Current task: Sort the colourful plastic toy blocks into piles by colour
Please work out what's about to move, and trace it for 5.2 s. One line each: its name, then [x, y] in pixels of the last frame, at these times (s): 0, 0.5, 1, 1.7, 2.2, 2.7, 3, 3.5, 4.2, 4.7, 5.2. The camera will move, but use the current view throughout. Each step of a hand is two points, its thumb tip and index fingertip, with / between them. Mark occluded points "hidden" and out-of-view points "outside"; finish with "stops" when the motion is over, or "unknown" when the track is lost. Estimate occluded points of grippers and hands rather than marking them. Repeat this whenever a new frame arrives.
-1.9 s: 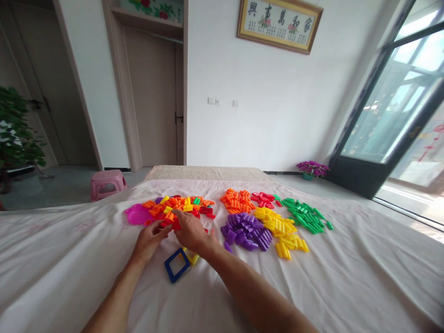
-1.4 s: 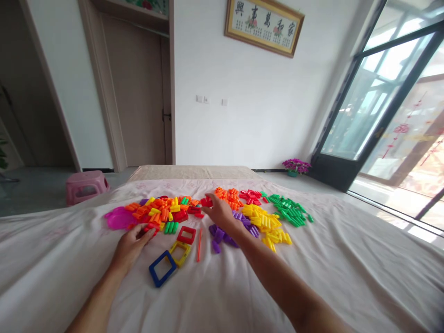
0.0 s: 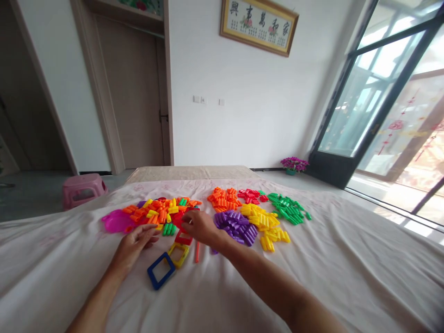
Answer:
left hand: [155, 229]/[156, 227] [140, 233]/[141, 232] stops
right hand: [183, 224]/[183, 223] [248, 190]/[247, 188] unknown

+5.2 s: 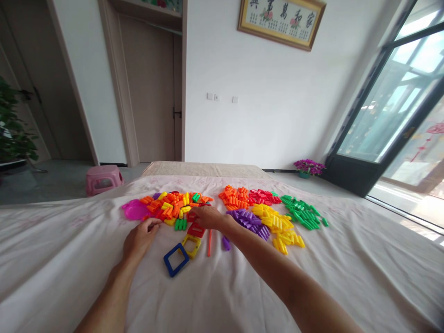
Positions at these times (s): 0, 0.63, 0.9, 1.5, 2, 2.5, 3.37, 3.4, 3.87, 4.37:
blue square frame: [176, 260] [176, 260] [186, 248] [188, 252] [184, 262] stops
yellow square frame: [191, 246] [191, 246] [197, 236] [198, 237] [198, 248] stops
red square frame: [196, 230] [195, 229] [199, 222] [198, 220] [198, 222] stops
green ridged block: [180, 225] [180, 225] [180, 225] [180, 225] [180, 225] [180, 225] [211, 214] [220, 209] [298, 208] hidden
left hand: [158, 224]/[159, 224] [158, 224]/[160, 224] [157, 225]/[159, 224] [194, 241]/[194, 242] [160, 220]/[162, 225] [163, 223]/[163, 229] [163, 224]/[163, 229] [163, 224]/[163, 229] [161, 226]/[161, 229] [164, 237]/[163, 232]
right hand: [197, 221]/[190, 215] [197, 235]/[193, 226] [203, 226]/[196, 217] [202, 224]/[196, 214] [185, 225]/[188, 217] [202, 215]/[201, 218] [204, 219]/[204, 213] [211, 215]/[211, 209] [299, 211]/[292, 202] [299, 219]/[292, 216]

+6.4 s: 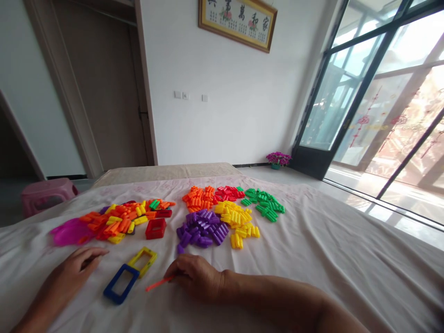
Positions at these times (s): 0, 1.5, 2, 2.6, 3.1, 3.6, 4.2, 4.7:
thin orange stick: [160, 283] hidden hidden [239, 190] hidden hidden hidden hidden

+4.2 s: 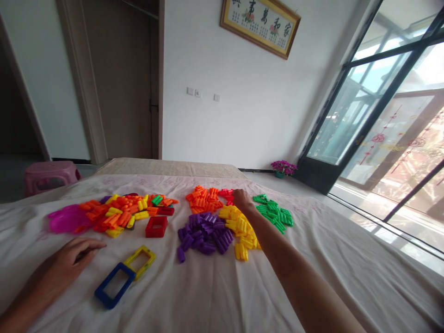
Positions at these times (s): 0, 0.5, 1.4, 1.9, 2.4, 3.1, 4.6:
thin orange stick: hidden hidden hidden hidden hidden [221, 234] [208, 283]
left hand: [97, 248]/[102, 246] [97, 249]/[102, 246] [97, 249]/[102, 246] [96, 249]/[101, 245] [94, 247]/[101, 245] [97, 247]/[103, 244] [95, 270]/[102, 251]
right hand: [236, 198]/[233, 198] [244, 201]/[239, 200] [251, 204]/[245, 203] [254, 203]/[251, 203] [261, 209]/[257, 208] [234, 237]/[228, 234] [230, 269]/[211, 258]

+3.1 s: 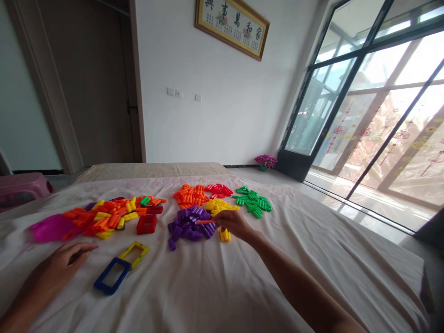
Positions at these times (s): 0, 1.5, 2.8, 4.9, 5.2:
pink paw-shaped plastic tray: [51, 228] [51, 228] [51, 228] hidden [67, 229]
thin orange stick: [207, 222] [197, 261] [197, 260] stops
heap of mixed-colour blocks: [106, 216] [106, 216] [106, 216] hidden [123, 222]
left hand: [89, 250]/[94, 247] [90, 269]/[95, 252] [84, 252]/[92, 240] unknown
right hand: [218, 223]/[213, 221] [215, 248]/[199, 241] [210, 252]/[200, 256] [206, 252]/[198, 259] [206, 251]/[197, 259]

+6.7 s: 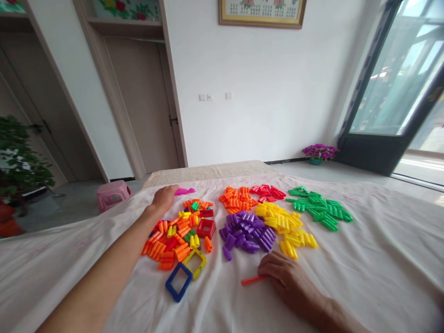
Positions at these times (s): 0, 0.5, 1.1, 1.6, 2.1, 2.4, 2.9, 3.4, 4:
pink paw-shaped plastic tray: [182, 191] [193, 206] [209, 202] [197, 226] [151, 208] [155, 217] [180, 210] [144, 207] [107, 251]
thin orange stick: [255, 279] [255, 280] [255, 281] [255, 281] [255, 280] [254, 281] [255, 280] [255, 280] [243, 308]
red square frame: [206, 230] [206, 230] [206, 230] [209, 244] stops
red square frame: [206, 226] [206, 226] [206, 226] [211, 239] stops
heap of mixed-colour blocks: [176, 235] [179, 237] [183, 239] [172, 249] [161, 247] [161, 248] [168, 249] [159, 254] [159, 254]
left hand: [175, 194]/[181, 191] [189, 207]/[192, 209] [204, 202]/[207, 204] [188, 224]/[189, 229] [141, 208]/[147, 206] [146, 216]/[151, 216] [177, 210]/[177, 208] [127, 213]/[129, 203] [100, 250]/[99, 245]
right hand: [268, 272]/[260, 281] [268, 273]/[261, 282] [268, 274]/[261, 283] [268, 274]/[260, 281] [268, 272]/[261, 282] [268, 272]/[260, 281] [269, 272]/[260, 280] [269, 273]/[260, 280] [237, 273]/[227, 280]

